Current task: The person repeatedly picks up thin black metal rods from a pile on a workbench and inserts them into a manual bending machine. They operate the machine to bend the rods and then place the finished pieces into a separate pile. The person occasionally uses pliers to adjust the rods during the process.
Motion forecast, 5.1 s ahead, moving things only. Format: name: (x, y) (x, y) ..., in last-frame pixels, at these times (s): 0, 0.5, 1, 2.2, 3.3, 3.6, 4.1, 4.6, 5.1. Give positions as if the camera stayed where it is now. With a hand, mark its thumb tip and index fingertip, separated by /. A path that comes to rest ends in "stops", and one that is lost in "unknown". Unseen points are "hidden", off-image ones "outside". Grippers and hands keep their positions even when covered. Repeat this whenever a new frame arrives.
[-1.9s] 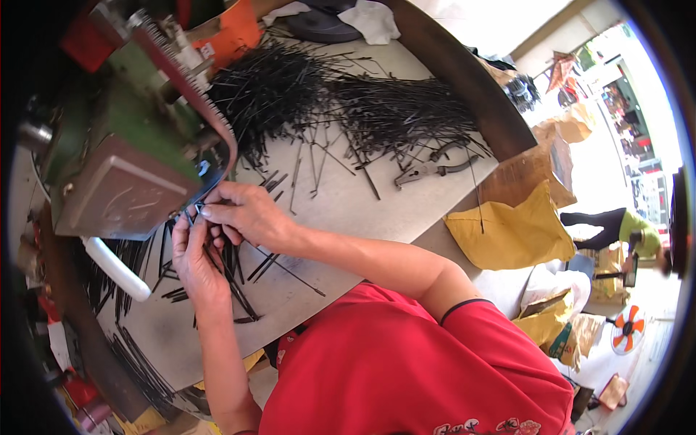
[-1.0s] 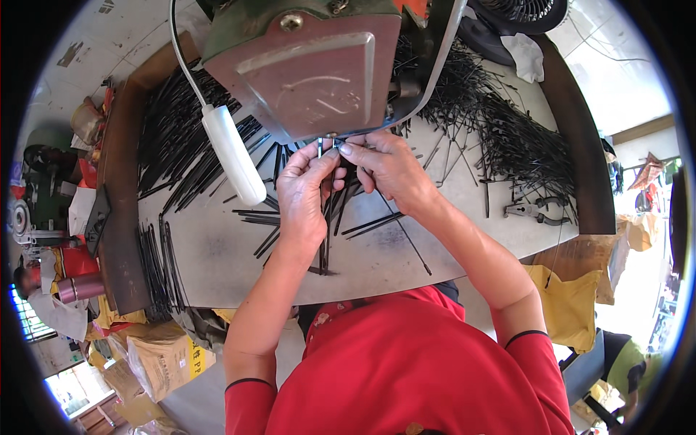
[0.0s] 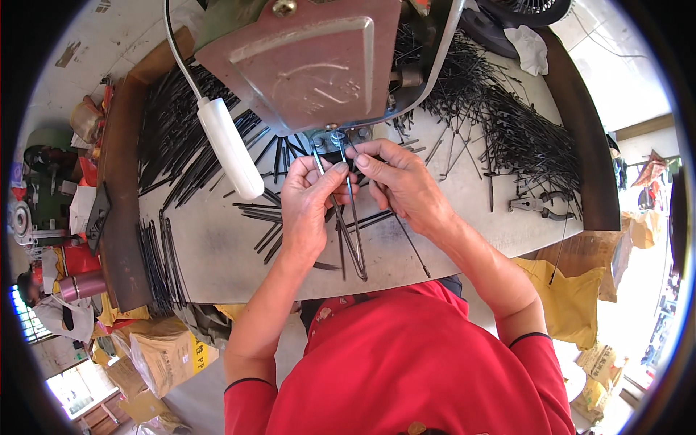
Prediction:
folded black umbrella rib assembly: (345, 215) (355, 203) (350, 201) (171, 260) stops
short black channel rib: (367, 219) (367, 219) (367, 219) (367, 219) (306, 168) (324, 150) (327, 153) (326, 152) (335, 141)
thin hooked metal wire: hidden hidden hidden (449, 160) (365, 163) (356, 151) (352, 149) (351, 148) (356, 144)
left hand: (342, 165)/(331, 166) (345, 151)/(332, 154) (339, 147)/(325, 152) (340, 228)/(342, 218) (307, 173)/(305, 152) (324, 153)/(326, 134) (328, 148)/(330, 133) stops
right hand: (363, 157)/(352, 158) (362, 146)/(352, 154) (352, 144)/(346, 160) (461, 154)/(469, 157) (378, 172)/(370, 172) (364, 158)/(364, 148) (362, 161)/(359, 147) (364, 158)/(361, 145) (365, 152)/(364, 148)

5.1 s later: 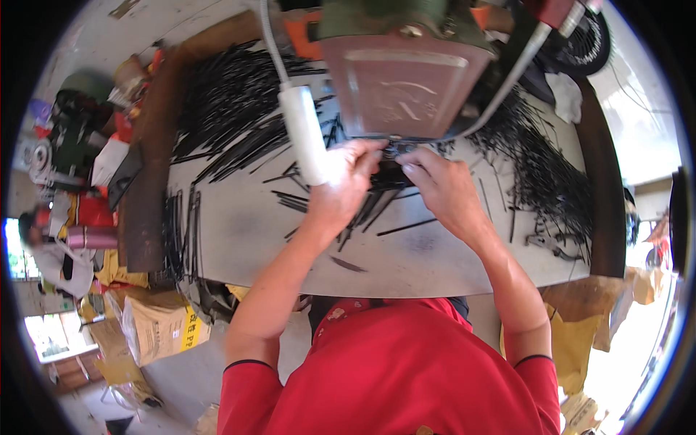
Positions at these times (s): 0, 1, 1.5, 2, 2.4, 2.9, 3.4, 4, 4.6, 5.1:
short black channel rib: (387, 152) (406, 180) (416, 196) (404, 183) (406, 182) (408, 181) (397, 179) (413, 166) (422, 150) (427, 158)
long black hinged umbrella rib: hidden hidden (347, 221) (370, 209) (371, 208) (372, 212) (382, 219) (383, 184) (375, 145) (362, 145)
left hand: (375, 155)/(382, 145) (310, 130)/(314, 119) (373, 175)/(375, 164) (379, 162)/(380, 148) (381, 163)/(380, 148) (381, 158)/(381, 148) (383, 201)/(380, 192) (360, 201)/(357, 187) (352, 142)/(339, 134) (346, 143)/(342, 143)
right hand: (410, 168)/(409, 164) (403, 267)/(385, 238) (413, 179)/(402, 183) (400, 163)/(394, 162) (401, 161)/(395, 160) (399, 161)/(398, 167) (389, 172)/(389, 166) (411, 160)/(406, 159) (435, 146)/(425, 147) (439, 155)/(430, 154)

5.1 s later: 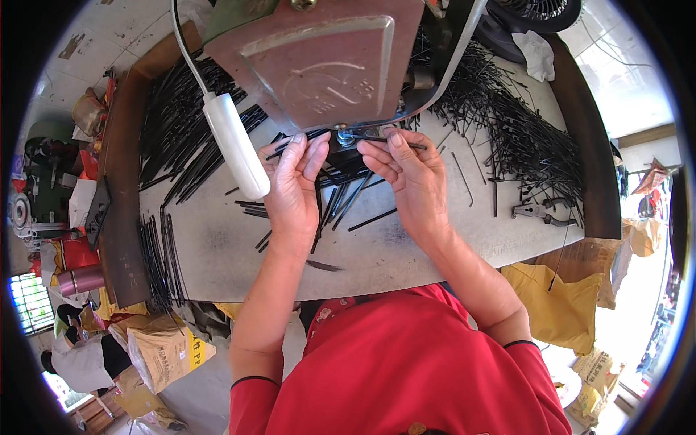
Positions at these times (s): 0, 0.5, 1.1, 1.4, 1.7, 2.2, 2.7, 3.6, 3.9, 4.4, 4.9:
short black channel rib: (388, 140) (386, 134) (387, 131) (387, 127) (377, 125) hidden hidden hidden hidden hidden hidden
long black hinged umbrella rib: (315, 138) (316, 141) (317, 140) (320, 137) (330, 128) (278, 215) (267, 219) (325, 216) (327, 205) stops
long thin black wire rod: hidden hidden hidden hidden (562, 250) (562, 250) (562, 250) (433, 223) (386, 227) (384, 222) (392, 220)
left hand: (299, 139)/(295, 139) (309, 145)/(296, 145) (311, 146)/(299, 146) (308, 139)/(296, 137) (290, 137)/(289, 131) (257, 163)/(265, 153) (245, 171)/(256, 158) (323, 161)/(321, 150) (337, 148)/(334, 138) (339, 144)/(337, 135) (339, 142)/(338, 133)
right hand: (401, 134)/(392, 135) (401, 127)/(393, 129) (401, 122)/(392, 127) (404, 114)/(391, 122) (401, 110)/(388, 114) (551, 188)/(552, 182) (583, 256)/(591, 244) (394, 172)/(393, 166) (358, 153)/(357, 161) (357, 143)/(353, 149) (358, 140)/(351, 146)

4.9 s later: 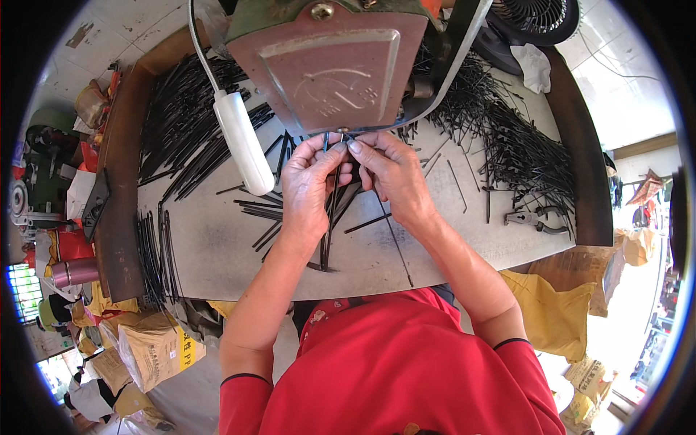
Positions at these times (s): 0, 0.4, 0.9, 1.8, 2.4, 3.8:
long black hinged umbrella rib: (328, 203) (331, 204) (328, 205) (358, 220) (360, 206) (349, 213)
long thin black wire rod: (388, 223) (386, 220) (397, 218) (397, 223) (402, 212) (393, 220)
left hand: (339, 146)/(338, 137) (339, 146)/(337, 138) (340, 146)/(337, 140) (353, 160)/(342, 165) (351, 151)/(336, 158) (343, 148)/(330, 151)
right hand: (357, 145)/(351, 150) (356, 146)/(347, 151) (357, 144)/(351, 151) (370, 165)/(359, 166) (366, 151)/(355, 155) (359, 149)/(355, 163)

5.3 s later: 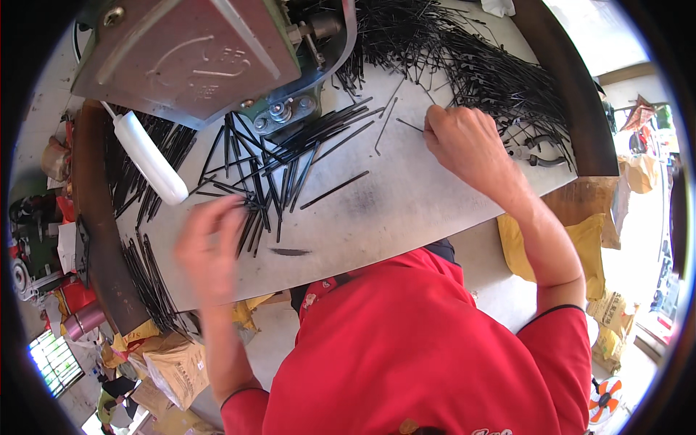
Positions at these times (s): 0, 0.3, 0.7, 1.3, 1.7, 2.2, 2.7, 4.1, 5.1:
short black channel rib: (335, 189) (342, 180) (342, 181) (350, 165) (353, 157) (355, 154) (347, 160) (362, 144) (358, 142)
black metal rib piece: hidden hidden hidden hidden (209, 292) (222, 335) (196, 358) hidden hidden
grey woven sack: (189, 324) (189, 324) (189, 324) (189, 324) (189, 324) (189, 324) (189, 324) (225, 310) (200, 334)
left hand: (229, 220)/(223, 203) (334, 183)/(332, 179) (334, 192)/(330, 185) (182, 358)/(174, 357) (219, 296)/(215, 294) (216, 329)/(211, 322) (187, 359)/(180, 352) (264, 295)/(256, 289) (140, 309)/(119, 314)
right hand: (440, 131)/(446, 130) (432, 134)/(434, 131) (352, 179)/(346, 176) (356, 169)/(355, 166) (357, 161)/(361, 159) (360, 158)/(363, 156) (354, 163)/(356, 160) (363, 150)/(368, 149) (359, 148)/(366, 145)

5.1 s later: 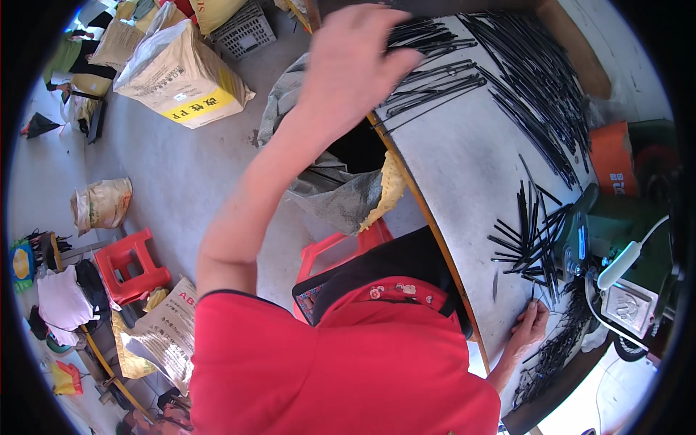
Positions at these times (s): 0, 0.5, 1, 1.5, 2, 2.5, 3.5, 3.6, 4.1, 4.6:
short black channel rib: (533, 296) (532, 298) (534, 297) (535, 296) (568, 250) (564, 257) stops
thin hooked metal wire: hidden hidden hidden (531, 307) (561, 283) (563, 272) stops
bundle of folded black umbrella ribs: (419, 52) (394, 40) (388, 41) stops
left hand: (411, 62)/(398, 12) (402, 56)/(408, 25) (497, 128)/(500, 106) (537, 295)/(538, 288) (571, 254)/(572, 244) (567, 260)/(568, 252) stops
right hand: (535, 302)/(531, 302) (535, 303)/(532, 302) (535, 305)/(531, 301) (531, 309)/(529, 308) (558, 292)/(561, 284) (555, 283)/(562, 277) stops

